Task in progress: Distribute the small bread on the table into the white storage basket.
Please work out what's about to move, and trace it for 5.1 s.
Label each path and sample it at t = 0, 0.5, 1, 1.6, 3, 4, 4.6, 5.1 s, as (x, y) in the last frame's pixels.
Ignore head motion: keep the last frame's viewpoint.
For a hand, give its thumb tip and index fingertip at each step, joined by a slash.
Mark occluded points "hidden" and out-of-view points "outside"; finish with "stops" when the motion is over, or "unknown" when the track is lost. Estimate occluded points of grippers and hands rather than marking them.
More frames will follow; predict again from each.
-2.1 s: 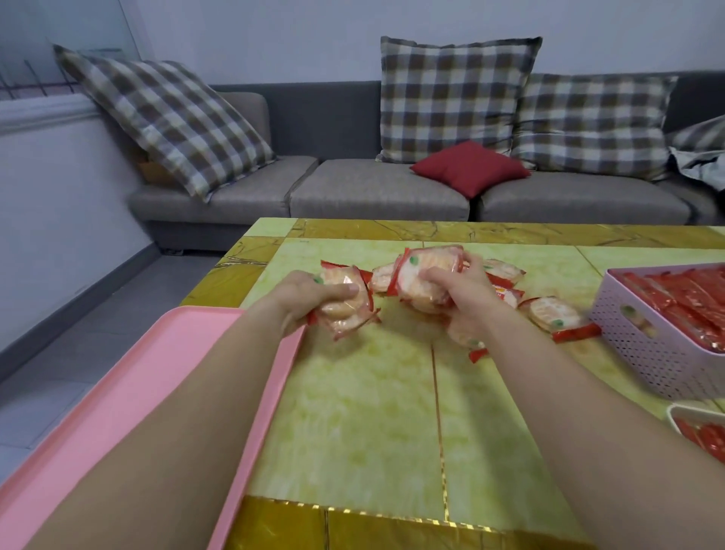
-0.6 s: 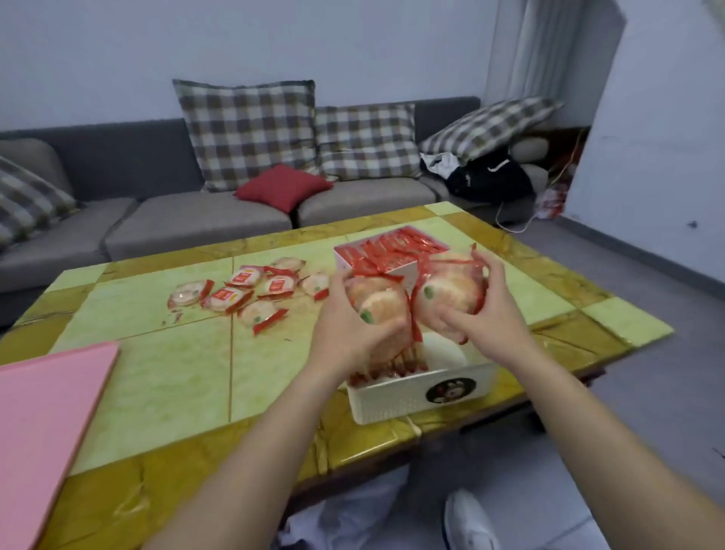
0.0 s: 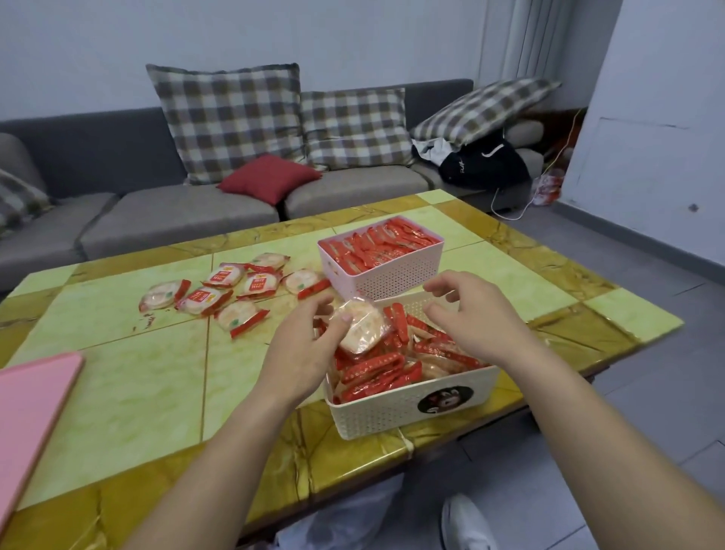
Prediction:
wrapped round bread: (360, 325) (386, 298) (441, 284) (455, 281) (456, 298) (465, 317) (450, 317) (447, 326)
left hand: (351, 314)/(341, 295) (370, 302)/(361, 277) (424, 335)/(436, 322) (407, 298)/(424, 301) (429, 322)/(425, 304) (418, 286)/(423, 287) (450, 352)/(432, 305) (440, 328)/(433, 295)
right hand: (427, 302)/(423, 283) (405, 280)/(400, 270) (447, 275)/(448, 258) (458, 268)/(463, 261) (462, 274)/(469, 269) (470, 299)/(467, 294) (443, 311)/(450, 301) (466, 318)/(458, 316)

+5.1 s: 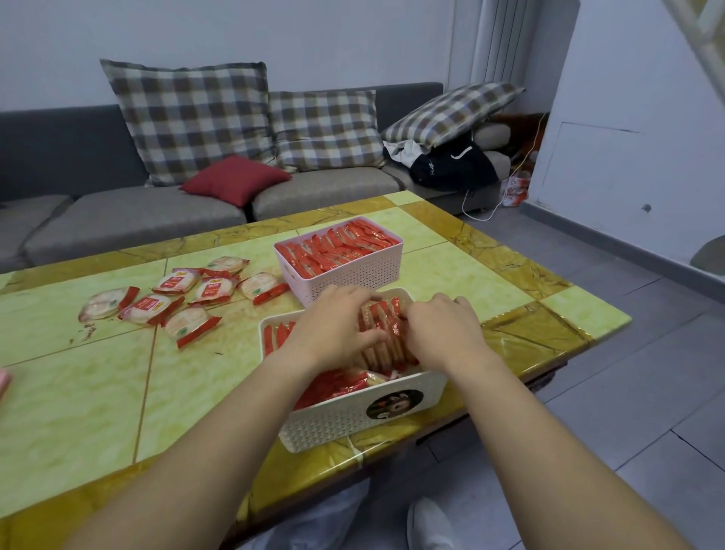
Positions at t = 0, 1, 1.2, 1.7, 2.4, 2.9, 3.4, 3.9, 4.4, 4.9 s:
wrapped round bread: hidden (294, 357) (293, 350) (283, 347) (277, 391) hidden hidden hidden hidden hidden
wrapped round bread: hidden hidden hidden hidden hidden (359, 377) (338, 347) (299, 379) hidden hidden
wrapped round bread: hidden hidden hidden hidden hidden hidden hidden hidden (369, 380) (364, 345)
left hand: (389, 332)/(383, 297) (275, 328)/(285, 332) (270, 322)/(278, 325) (259, 318)/(271, 321) (274, 379)/(286, 393) (272, 377)/(288, 397) (273, 377)/(291, 394) (296, 386)/(306, 368) (317, 387)/(303, 392) (302, 379)/(298, 388)
right hand: (417, 320)/(411, 318) (330, 386)/(323, 383) (340, 377)/(341, 391) (371, 320)/(364, 329) (358, 368)/(354, 367) (358, 373)/(364, 382) (345, 310)/(347, 321) (307, 373)/(304, 375) (386, 369)/(375, 367) (370, 314)/(377, 331)

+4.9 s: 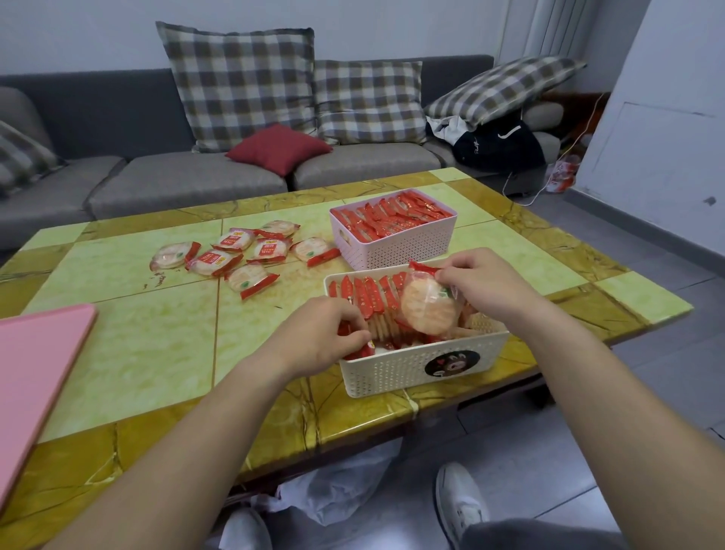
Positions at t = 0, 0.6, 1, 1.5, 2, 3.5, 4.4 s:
wrapped round bread: (250, 279) (250, 279) (250, 279) (250, 279) (250, 279) (228, 279) (182, 261)
wrapped round bread: (315, 251) (315, 251) (315, 251) (315, 251) (315, 251) (277, 237) (270, 221)
wrapped round bread: (429, 304) (390, 334) hidden hidden hidden hidden hidden
wrapped round bread: hidden hidden (439, 333) (416, 322) (393, 336) hidden hidden
left hand: (369, 330)/(365, 339) (385, 323)/(382, 324) (388, 332)/(383, 332) (380, 322)/(378, 328) (403, 324)/(397, 320) (228, 262)/(218, 260) (191, 250)/(170, 255)
right hand: (438, 275)/(443, 292) (405, 306)/(394, 320) (442, 335)/(449, 339) (433, 302)/(430, 306) (395, 358)/(390, 356) (260, 252)/(284, 219) (246, 217)/(270, 216)

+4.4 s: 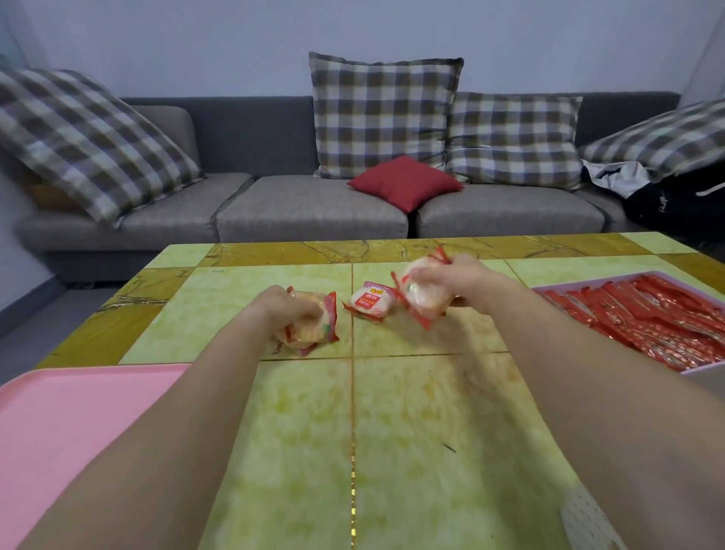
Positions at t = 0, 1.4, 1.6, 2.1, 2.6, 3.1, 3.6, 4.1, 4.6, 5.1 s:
wrapped round bread: (306, 321) (629, 370) outside outside hidden hidden hidden hidden hidden hidden
wrapped round bread: (426, 286) outside outside outside hidden hidden hidden hidden hidden hidden
left hand: (324, 311)/(295, 311) (693, 357)/(550, 299) outside outside/(669, 407) outside outside outside outside/(704, 459) outside outside
right hand: (404, 280)/(427, 278) outside outside outside outside outside outside outside outside unknown

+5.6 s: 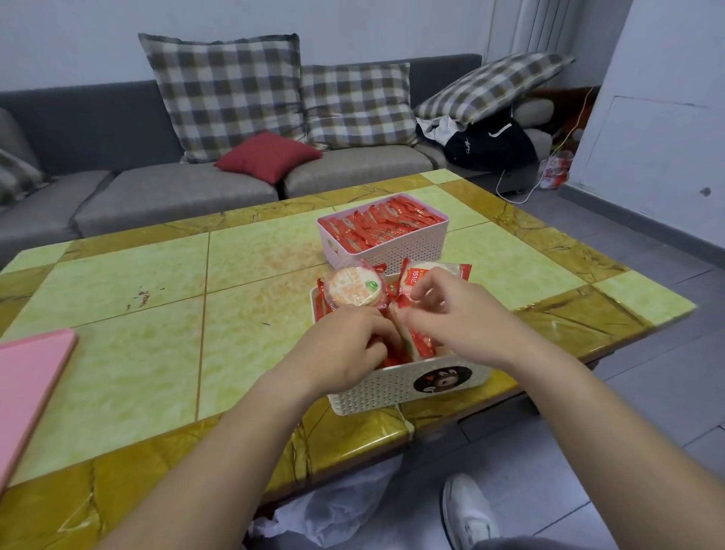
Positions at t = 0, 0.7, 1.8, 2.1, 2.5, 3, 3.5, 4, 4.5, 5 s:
wrapped round bread: hidden (441, 341) (446, 339) (442, 312) (410, 336) hidden hidden hidden hidden hidden
wrapped round bread: (355, 287) (355, 287) (355, 287) (355, 287) (365, 285) (401, 283) (425, 327) hidden hidden hidden
wrapped round bread: (431, 278) (431, 278) (431, 278) (431, 278) (431, 278) (431, 278) (431, 278) (436, 274) (450, 269) (474, 278)
left hand: (378, 345)/(401, 350) (389, 344)/(413, 348) (384, 348)/(412, 356) (383, 347)/(410, 354) (369, 305)/(383, 301) (403, 320)/(379, 252) (379, 310)/(384, 276) (415, 315)/(417, 279) (394, 290)/(391, 259) (437, 301)/(449, 262)
right hand: (401, 311)/(409, 306) (472, 331)/(473, 347) (430, 359)/(435, 347) (436, 302)/(449, 300) (397, 342)/(423, 344) (413, 267)/(409, 259) (427, 325)/(439, 338) (441, 280)/(462, 267) (462, 281)/(461, 269) (505, 236)/(490, 259)

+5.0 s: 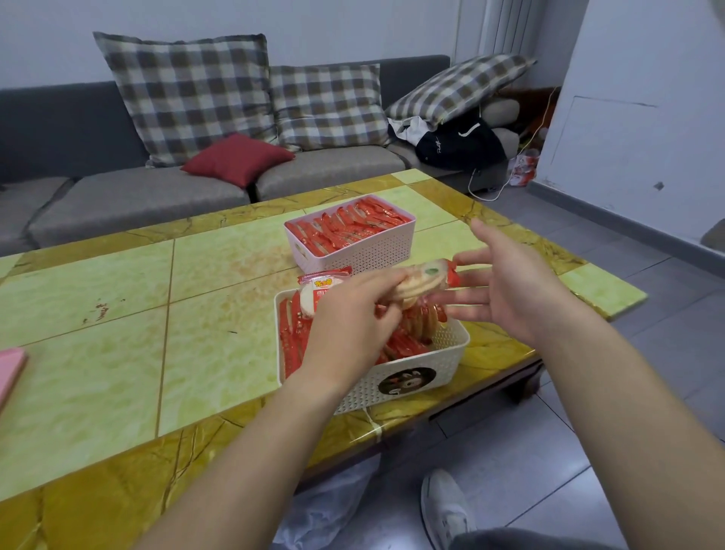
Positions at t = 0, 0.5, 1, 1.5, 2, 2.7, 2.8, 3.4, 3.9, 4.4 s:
wrapped round bread: (418, 280) (419, 319) hidden hidden hidden hidden hidden hidden hidden hidden
wrapped round bread: (323, 290) (323, 290) (344, 295) (396, 274) (436, 281) hidden hidden hidden hidden hidden
wrapped round bread: hidden (393, 287) (393, 287) hidden hidden (380, 270) (399, 271) (469, 297) (447, 317) (432, 329)
left hand: (398, 302)/(407, 263) (403, 336)/(400, 346) (351, 312)/(353, 282) (393, 288)/(380, 258) (442, 332)/(429, 308) (347, 269)/(363, 270) (356, 270)/(378, 270) (435, 337)/(452, 324) (427, 336)/(429, 345) (421, 329)/(421, 335)
right hand: (460, 236)/(448, 259) (417, 313)/(418, 310) (420, 298)/(407, 307) (419, 271)/(412, 261) (439, 251)/(439, 266) (432, 290)/(434, 300) (429, 266)/(424, 248) (496, 273)/(464, 285) (439, 308)/(424, 285) (430, 315)/(430, 321)

